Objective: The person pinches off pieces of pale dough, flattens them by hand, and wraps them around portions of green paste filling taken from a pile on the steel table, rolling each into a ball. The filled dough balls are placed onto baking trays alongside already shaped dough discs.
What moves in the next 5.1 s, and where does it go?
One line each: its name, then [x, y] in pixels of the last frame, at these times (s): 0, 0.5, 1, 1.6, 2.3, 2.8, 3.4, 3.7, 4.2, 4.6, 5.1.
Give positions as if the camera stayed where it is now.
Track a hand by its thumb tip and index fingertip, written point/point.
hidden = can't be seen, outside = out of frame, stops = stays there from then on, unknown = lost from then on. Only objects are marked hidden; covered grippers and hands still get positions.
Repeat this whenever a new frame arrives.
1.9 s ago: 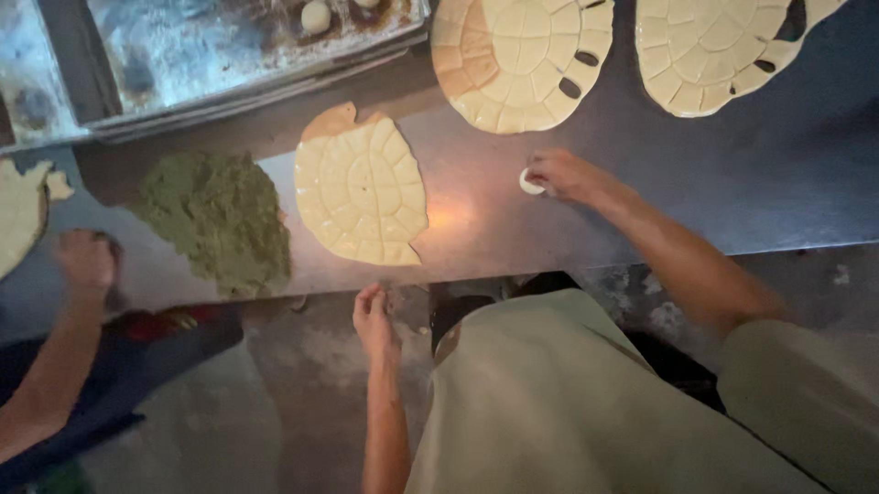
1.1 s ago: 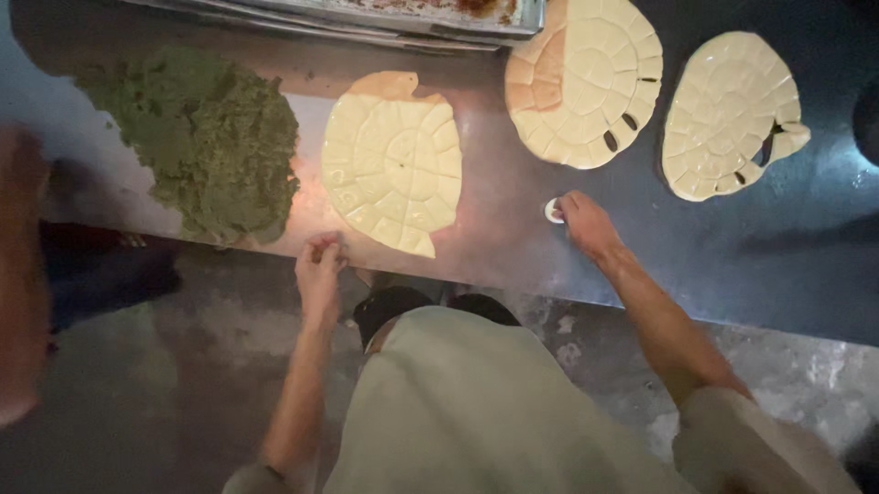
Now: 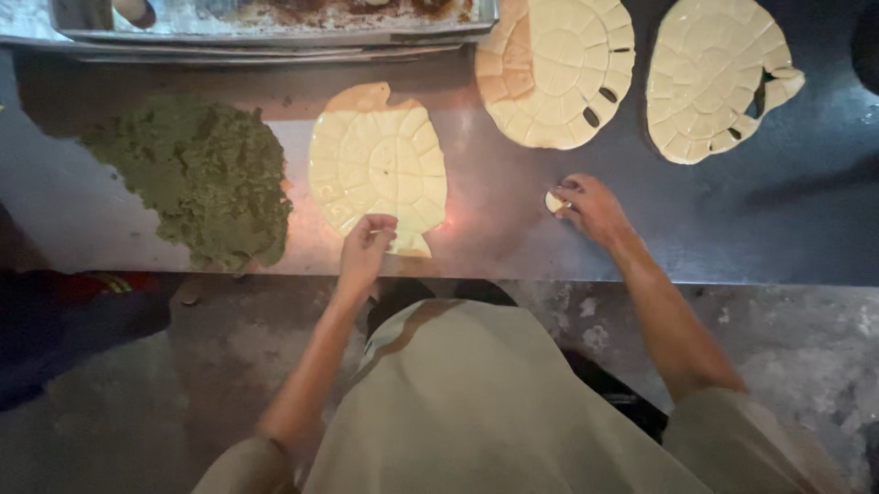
pale filled dough ball: [558, 200] [519, 197] [547, 188] [551, 198] [533, 178] [521, 180] [537, 201] hidden hidden hidden [498, 190]
left hand: [390, 232]/[393, 224] [507, 210]/[505, 185] [539, 182]/[545, 165] [538, 194]/[549, 177] [525, 181]/[527, 152] [512, 180]/[521, 160] [394, 237]/[390, 217] [345, 267]/[346, 253] [325, 275]/[331, 265] [346, 252]/[352, 242] [353, 279]/[355, 269]
right hand: [560, 214]/[554, 191] [536, 197]/[537, 183] [583, 194]/[589, 176] [566, 200]/[569, 192] [560, 185]/[558, 170] [558, 194]/[559, 167] [556, 179]/[561, 153] [507, 214]/[492, 188] [505, 189]/[510, 180] [492, 192]/[493, 174] [494, 189]/[483, 174]

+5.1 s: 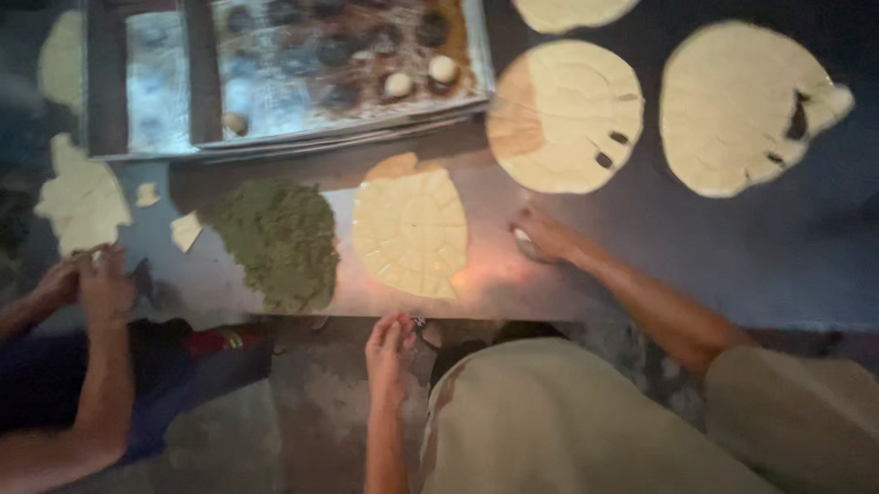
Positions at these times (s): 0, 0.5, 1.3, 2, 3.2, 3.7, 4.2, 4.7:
pale filled dough ball: [523, 237] hidden hidden hidden [346, 88] stops
pale filled dough ball: hidden hidden [470, 248] [549, 249] [342, 338] [335, 316] [331, 324] [334, 303]
left hand: [394, 324]/[397, 316] [349, 336]/[354, 326] [445, 260]/[445, 237] [508, 258]/[531, 260] [321, 332]/[344, 323] [316, 321]/[334, 313] [307, 308]/[333, 315] [325, 299]/[334, 293]
right hand: [520, 236]/[509, 224] [325, 40]/outside [461, 242]/[480, 231] [559, 263]/[553, 248] [314, 259]/[300, 250] [335, 215]/[334, 207] [343, 189]/[343, 183] [339, 187]/[340, 186]

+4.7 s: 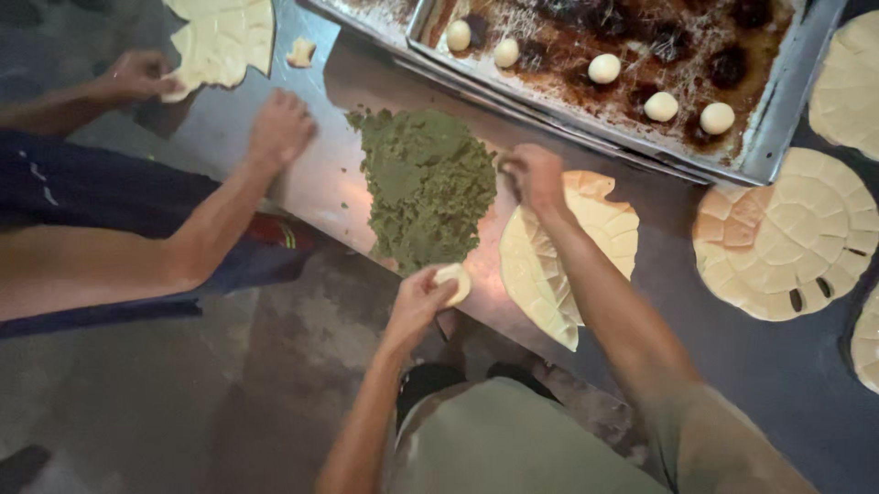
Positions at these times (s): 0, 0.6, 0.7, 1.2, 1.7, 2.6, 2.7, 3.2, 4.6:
pale filled dough ball: [452, 284] [563, 242] [584, 250] [685, 333] [640, 329] [650, 326] [652, 324] [649, 325] [681, 330]
portion of green paste: [504, 163] [586, 238] [601, 252] [687, 331] hidden hidden hidden hidden hidden
left hand: [448, 277]/[453, 272] [554, 250]/[557, 233] [579, 259]/[581, 240] [677, 329]/[686, 304] [633, 338]/[646, 320] [643, 324]/[656, 313] [644, 327]/[660, 313] [642, 330]/[657, 296] [596, 340]/[600, 332]
right hand: [509, 163]/[509, 161] [584, 257]/[582, 242] [604, 273]/[599, 256] [699, 349]/[704, 326] [642, 331]/[644, 322] [654, 321]/[651, 315] [655, 323]/[652, 314] [651, 329]/[654, 312] [687, 332]/[689, 327]

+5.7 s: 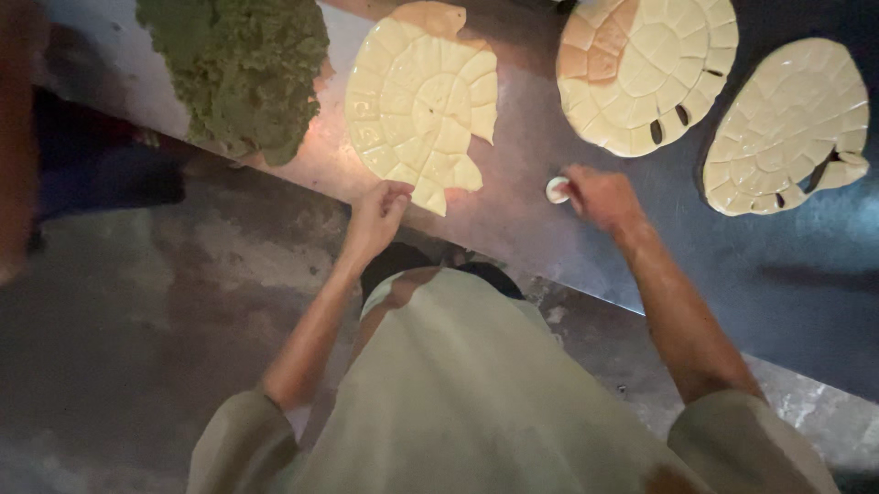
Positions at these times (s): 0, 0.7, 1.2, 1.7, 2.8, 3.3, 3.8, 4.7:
pale filled dough ball: [558, 189] [554, 219] [550, 225] hidden hidden hidden hidden hidden
pale filled dough ball: hidden hidden hidden hidden hidden hidden [498, 179] [330, 208]
left hand: [401, 198]/[406, 190] [416, 223]/[421, 214] [392, 200]/[397, 194] [377, 218]/[381, 210] [317, 196]/[322, 188] [334, 189]/[339, 181] [446, 140]/[464, 96] [321, 203]/[328, 191]
right hand: [568, 183]/[567, 171] [549, 237]/[554, 208] [532, 229]/[545, 211] [536, 211]/[538, 199] unknown

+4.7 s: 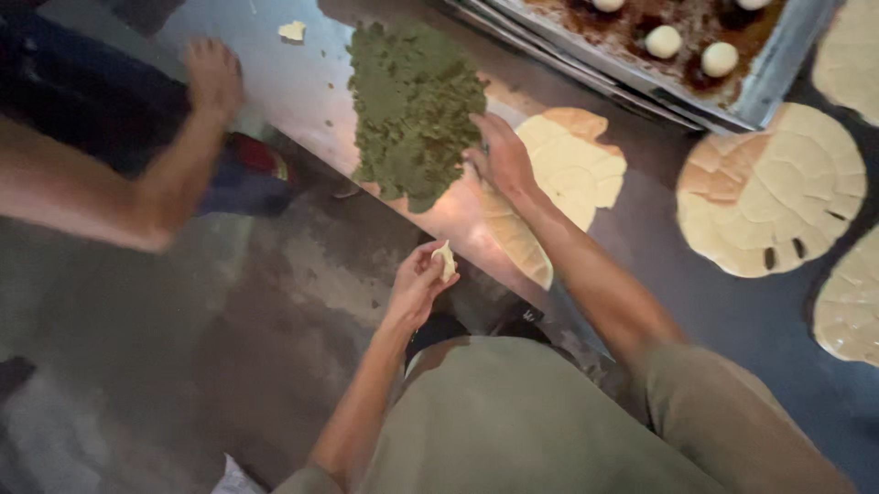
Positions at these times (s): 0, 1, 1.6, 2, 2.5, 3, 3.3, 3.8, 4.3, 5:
pale filled dough ball: [445, 261] [411, 225] [454, 159] [438, 168] [570, 218] [633, 281] [634, 282] [633, 273] [655, 284] hidden
portion of green paste: hidden [478, 152] [461, 163] [440, 170] [563, 220] hidden hidden hidden hidden hidden
left hand: [440, 255]/[446, 246] [408, 183]/[413, 221] [448, 169]/[454, 157] [427, 170]/[434, 155] [550, 219]/[560, 200] [602, 278]/[616, 265] [605, 274]/[625, 262] [605, 278]/[609, 235] [505, 262]/[505, 250] [448, 245]/[452, 236]
right hand: [472, 152]/[478, 124] [485, 159]/[484, 151] [469, 172]/[467, 159] [474, 133]/[469, 117] [569, 229]/[571, 218] [627, 275]/[630, 268] [630, 278]/[629, 268] [629, 276]/[632, 271] [652, 293]/[652, 284] [642, 275]/[652, 268]

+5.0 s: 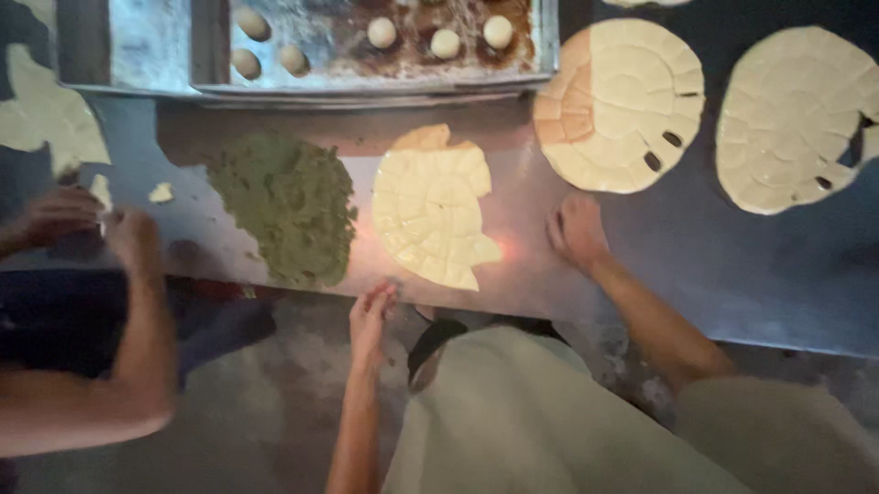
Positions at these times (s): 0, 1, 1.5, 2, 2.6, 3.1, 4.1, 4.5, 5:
pale filled dough ball: hidden hidden [543, 215] hidden hidden outside outside outside hidden
small pale dough piece: hidden hidden hidden hidden [474, 164] [515, 207] [329, 295] [329, 308] [355, 224]
left hand: [382, 292]/[385, 281] [396, 298]/[396, 287] [354, 280]/[357, 270] [318, 311]/[320, 301] [455, 222]/[458, 191] [490, 207]/[507, 209] [319, 288]/[331, 276] [302, 282]/[330, 294] [346, 229]/[347, 213]
right hand: [563, 227]/[569, 216] [553, 229]/[558, 219] [538, 217]/[539, 194] unknown

